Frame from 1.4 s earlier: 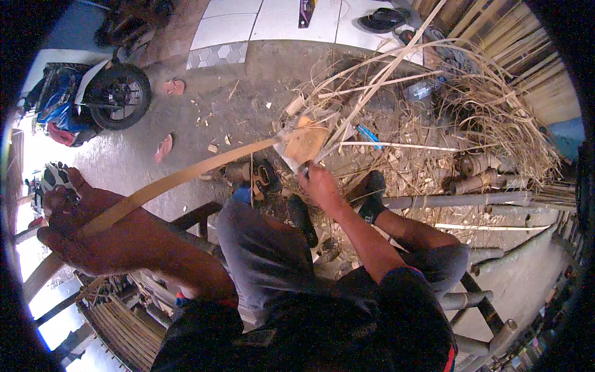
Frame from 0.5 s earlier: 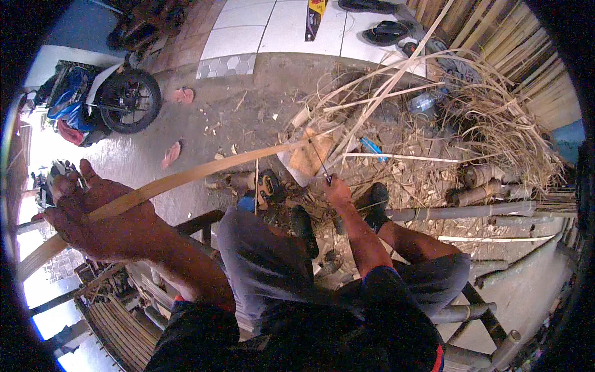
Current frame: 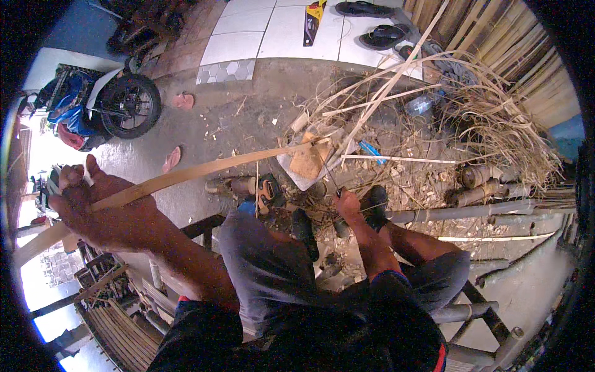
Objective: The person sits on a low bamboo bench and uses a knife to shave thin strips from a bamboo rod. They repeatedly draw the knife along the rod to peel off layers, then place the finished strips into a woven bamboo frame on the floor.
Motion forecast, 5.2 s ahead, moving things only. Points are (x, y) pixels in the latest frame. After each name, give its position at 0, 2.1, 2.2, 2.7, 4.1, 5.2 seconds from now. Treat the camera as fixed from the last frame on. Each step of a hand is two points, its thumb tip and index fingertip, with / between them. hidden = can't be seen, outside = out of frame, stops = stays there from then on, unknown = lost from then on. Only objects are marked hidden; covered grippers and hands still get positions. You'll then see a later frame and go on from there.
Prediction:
long bamboo strip: (163, 182) (142, 185) (139, 190) (120, 221) (150, 171) (346, 224)
long knife with black handle: (326, 168) (331, 163) (325, 165) (203, 175) (332, 168) (402, 148)
left hand: (76, 192)/(80, 176) (66, 230)/(89, 198) (68, 230)/(89, 197) (80, 244)/(117, 224) (68, 193)/(97, 185) (312, 222)/(291, 207)
right hand: (333, 199)/(340, 193) (336, 193)/(345, 189) (331, 193)/(340, 189) (251, 225)/(264, 211) (336, 193)/(346, 192) (360, 234)/(358, 222)

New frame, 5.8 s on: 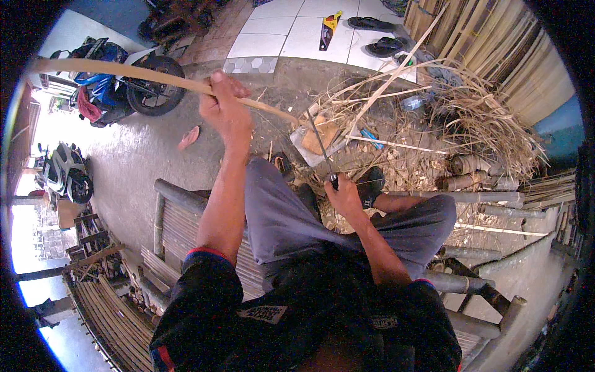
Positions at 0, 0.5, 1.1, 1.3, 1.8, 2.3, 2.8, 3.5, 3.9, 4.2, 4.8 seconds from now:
long bamboo strip: (181, 83) (177, 115) (199, 118) (196, 122) (204, 116) (221, 111) (220, 114) (217, 107) (206, 87) (201, 95) (213, 104)
long knife with black handle: (321, 144) (308, 142) (271, 135) (264, 139) (290, 126) (314, 135) (306, 148) (323, 156) (275, 132) (268, 120) (301, 144)
left hand: (204, 76)/(224, 89) (174, 104)/(196, 108) (200, 88)/(197, 88) (192, 90)/(188, 91) (159, 98)/(160, 95) (171, 85)/(158, 87) (171, 81)/(157, 82) (169, 78)/(165, 83) (157, 83)/(189, 85) (154, 96)/(188, 99) (140, 100)/(169, 107)
right hand: (327, 183)/(337, 180) (312, 179)/(323, 174) (285, 167)/(295, 164) (287, 165)/(296, 163) (296, 154)/(304, 154) (314, 153)/(319, 152) (319, 157)/(325, 156) (330, 170)/(339, 170) (285, 147)/(295, 143) (280, 151)/(291, 148) (313, 155)/(319, 154)

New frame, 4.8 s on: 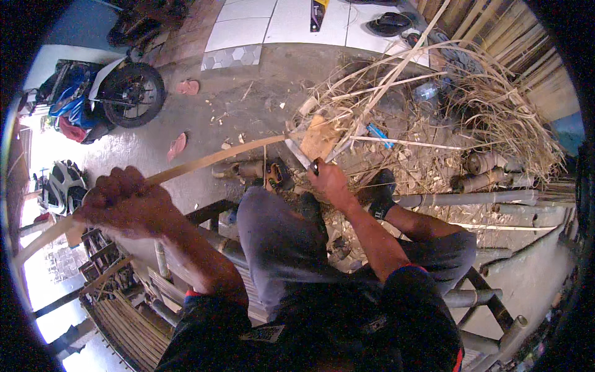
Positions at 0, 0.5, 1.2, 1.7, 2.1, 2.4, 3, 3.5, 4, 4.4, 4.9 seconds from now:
long bamboo strip: (163, 177) (172, 165) (151, 169) (135, 189) (150, 176) (162, 161) (176, 143) (179, 141) (182, 140) (190, 143) (201, 151)
long knife with black handle: (299, 154) (312, 160) (324, 139) (220, 156) (290, 153) (299, 153) (325, 143) (333, 154) (338, 148) (338, 152) (342, 153)
left hand: (73, 219)/(110, 202) (71, 198)/(109, 190) (86, 204)/(115, 178) (89, 218)/(132, 196) (87, 215)/(128, 190) (79, 201)/(117, 179) (71, 180)/(109, 170) (81, 164)/(111, 159) (87, 154)/(111, 159) (111, 142)/(145, 155) (106, 185)/(152, 169)
right hand: (314, 169)/(322, 165) (323, 169)/(331, 165) (331, 170)/(340, 168) (269, 206)/(281, 190) (295, 182)/(308, 175) (310, 173)/(320, 168) (331, 170)/(338, 166) (337, 173)/(345, 170) (339, 176)/(348, 173) (345, 174)/(352, 167) (354, 178)/(360, 175)

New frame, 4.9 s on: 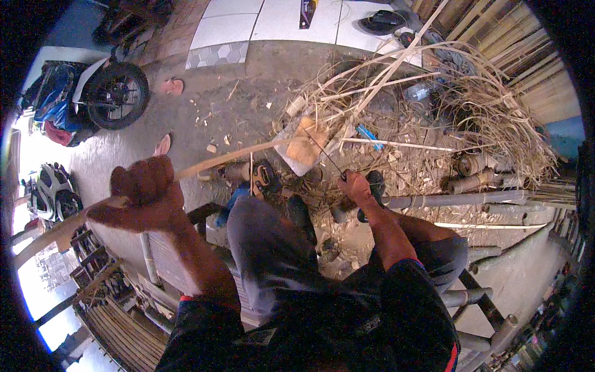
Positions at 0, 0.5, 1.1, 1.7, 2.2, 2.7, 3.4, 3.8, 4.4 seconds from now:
long bamboo strip: (178, 175) (116, 213) (149, 294) (124, 270) (147, 287) (160, 303) (153, 359) (158, 338) (222, 309)
long knife with black handle: (326, 155) (327, 130) (257, 217) (259, 202) (194, 238) (210, 237) (193, 260) (190, 263) (177, 276)
left hand: (86, 220)/(131, 198) (75, 264)/(80, 239) (116, 298)/(125, 290) (140, 283)/(155, 275) (152, 290)/(161, 281) (130, 305)/(133, 297) (143, 350)/(139, 345) (153, 336)/(152, 330) (215, 308)/(220, 298)
right hand: (339, 181)/(346, 177) (326, 167)/(337, 162) (296, 263)/(304, 245) (289, 264)/(294, 261) (235, 281)/(240, 275) (248, 276)/(257, 272) (217, 280)/(215, 265) (218, 275)/(206, 262) (192, 288)/(201, 290)

